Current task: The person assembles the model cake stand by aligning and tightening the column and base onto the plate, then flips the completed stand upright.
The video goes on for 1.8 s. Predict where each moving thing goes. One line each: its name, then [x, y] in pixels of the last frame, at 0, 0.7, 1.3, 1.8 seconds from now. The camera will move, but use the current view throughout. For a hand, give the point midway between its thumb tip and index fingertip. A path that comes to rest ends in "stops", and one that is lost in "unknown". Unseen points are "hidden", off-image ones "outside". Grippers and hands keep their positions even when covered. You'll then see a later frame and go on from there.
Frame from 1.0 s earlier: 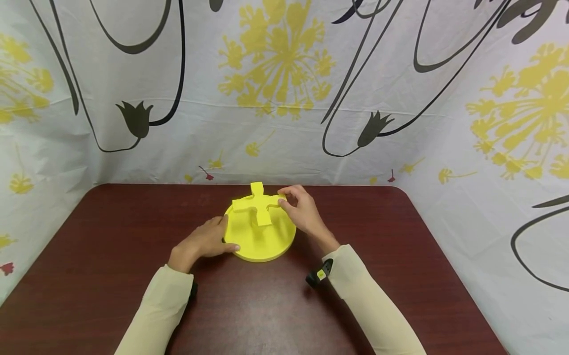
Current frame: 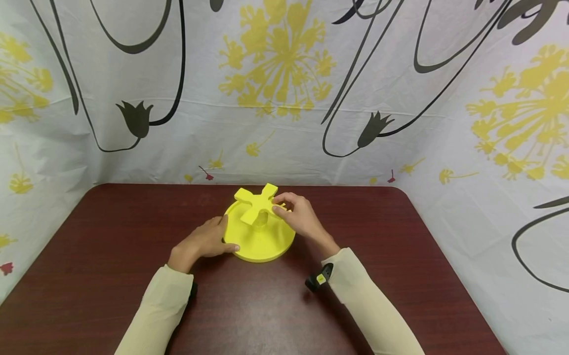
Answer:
right hand: [277, 206] [274, 194] [262, 204] [261, 204]

